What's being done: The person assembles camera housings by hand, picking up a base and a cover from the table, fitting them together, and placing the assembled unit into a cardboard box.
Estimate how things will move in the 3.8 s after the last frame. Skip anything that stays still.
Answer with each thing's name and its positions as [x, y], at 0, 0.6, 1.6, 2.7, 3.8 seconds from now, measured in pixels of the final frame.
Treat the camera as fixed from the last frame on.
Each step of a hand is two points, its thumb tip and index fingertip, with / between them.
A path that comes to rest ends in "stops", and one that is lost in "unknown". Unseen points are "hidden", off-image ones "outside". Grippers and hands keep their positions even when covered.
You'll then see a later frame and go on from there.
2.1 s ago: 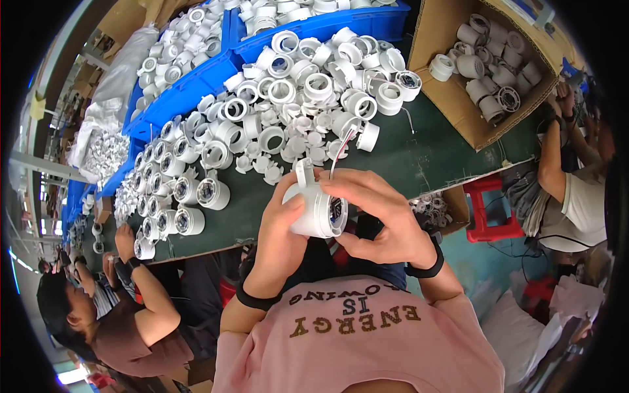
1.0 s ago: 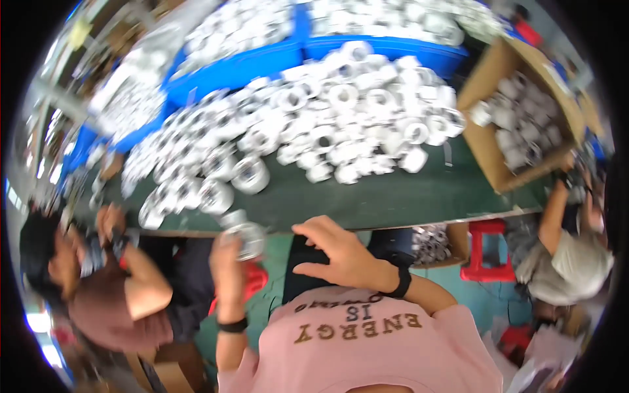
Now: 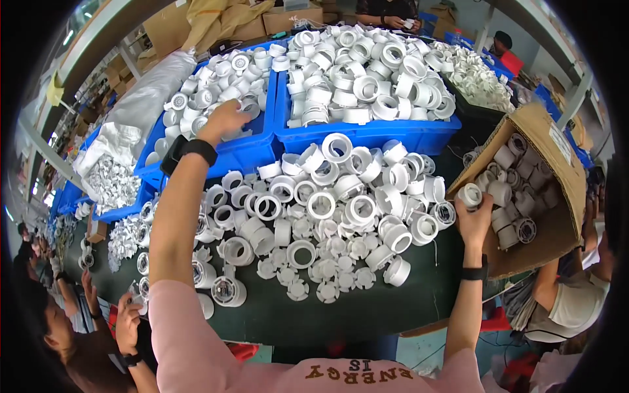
white housing shell with bracket: hidden hidden [282, 213] [309, 354] [283, 347]
white round camera module with wire: [470, 196] [479, 190] [356, 310] [336, 365] [297, 360]
left hand: [253, 114]/[242, 103] [236, 140]/[229, 120] [267, 200]/[285, 196] [329, 370]/[311, 348] [284, 346]/[285, 324]
right hand: [461, 197]/[480, 190] [488, 195]/[482, 186] [355, 312]/[356, 272] [343, 365]/[343, 340] [313, 369]/[289, 345]

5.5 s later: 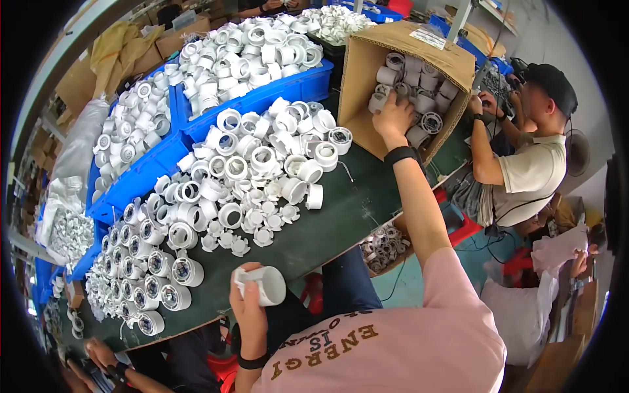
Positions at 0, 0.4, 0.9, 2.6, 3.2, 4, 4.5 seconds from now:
assembled white camera housing: hidden [380, 98] [249, 245] [161, 310] stops
white housing shell with bracket: [263, 286] [273, 288] [255, 313] [256, 328] [258, 300] [270, 307] [276, 317]
white round camera module with wire: hidden hidden hidden hidden [314, 198] [286, 299] [291, 309]
left hand: [247, 281]/[254, 269] [261, 282]/[266, 271] [246, 308]/[249, 295] [246, 319]/[264, 311] [249, 292]/[256, 284] [263, 302]/[264, 287] [277, 323]/[264, 296]
right hand: [377, 111]/[393, 93] [366, 103]/[384, 93] [274, 242]/[248, 220] [449, 104]/[452, 102] [323, 184]/[316, 175] [297, 317]/[277, 282] [303, 329]/[282, 290]

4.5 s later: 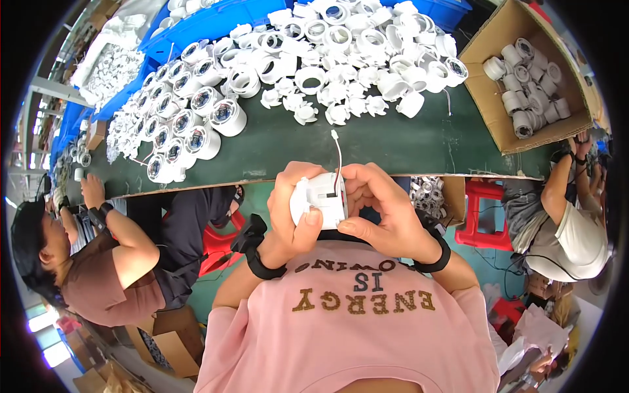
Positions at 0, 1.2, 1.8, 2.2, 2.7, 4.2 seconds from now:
assembled white camera housing: [180, 154] [183, 152] [127, 169] [122, 175] stops
white housing shell with bracket: [314, 201] [253, 160] [246, 158] [243, 158] [219, 151] [230, 93]
white round camera module with wire: [337, 200] [254, 158] [244, 155] [241, 156] [216, 149] [225, 89]
left hand: [314, 208]/[313, 170] [188, 172]/[201, 177] [135, 186]/[143, 188] [128, 186]/[136, 185] [212, 169]/[150, 167] [300, 160]/[288, 110]
right hand: [337, 231]/[337, 174] [262, 170]/[247, 138] [258, 169]/[246, 140] [256, 169]/[245, 141] [234, 160]/[222, 135] [499, 99]/[518, 98]

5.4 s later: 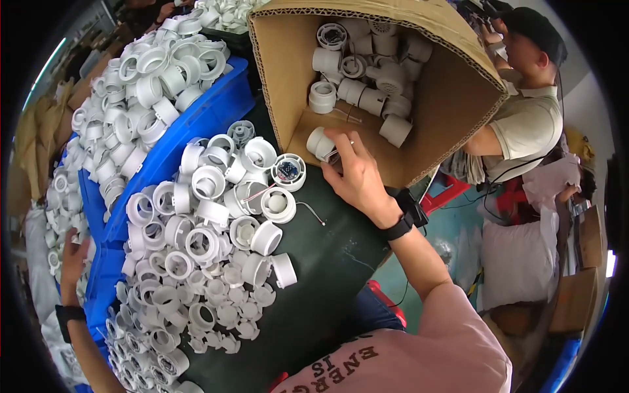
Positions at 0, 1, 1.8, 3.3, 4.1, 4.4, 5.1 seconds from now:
white housing shell with bracket: hidden [254, 371] [248, 375] outside stops
white round camera module with wire: [324, 145] [278, 359] [261, 379] outside stops
white housing shell with bracket: hidden hidden hidden [83, 253] [146, 354] [152, 325] outside
white round camera module with wire: hidden hidden hidden [328, 148] [236, 364] [228, 354] outside
left hand: [82, 250]/[79, 242] outside/[234, 378] [263, 391]/[237, 371] [77, 253]/[73, 240] [152, 364]/[124, 345] [156, 336]/[138, 325] outside/[226, 387]
right hand: [323, 164]/[320, 135] [301, 389]/[261, 354] outside/[263, 386] [322, 152]/[334, 132] [251, 370]/[222, 357] [242, 357]/[214, 346] outside

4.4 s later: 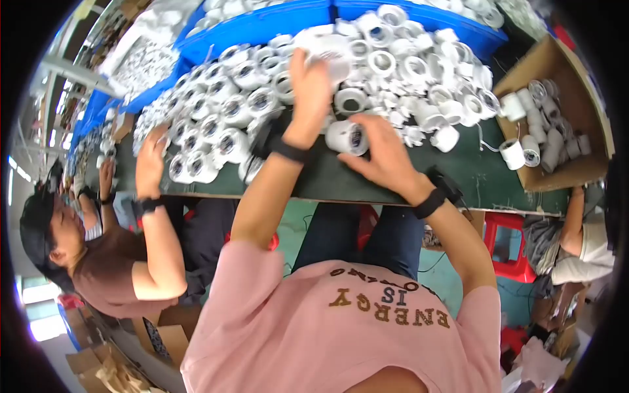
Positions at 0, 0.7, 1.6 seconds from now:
white housing shell with bracket: [328, 59] [322, 176] [327, 209]
white round camera module with wire: [347, 138] [366, 187] [345, 217]
left hand: [319, 66]/[317, 48] [318, 183]/[322, 145] [336, 222]/[320, 185]
right hand: [347, 154]/[354, 118] [378, 206]/[385, 151] [336, 237]/[347, 196]

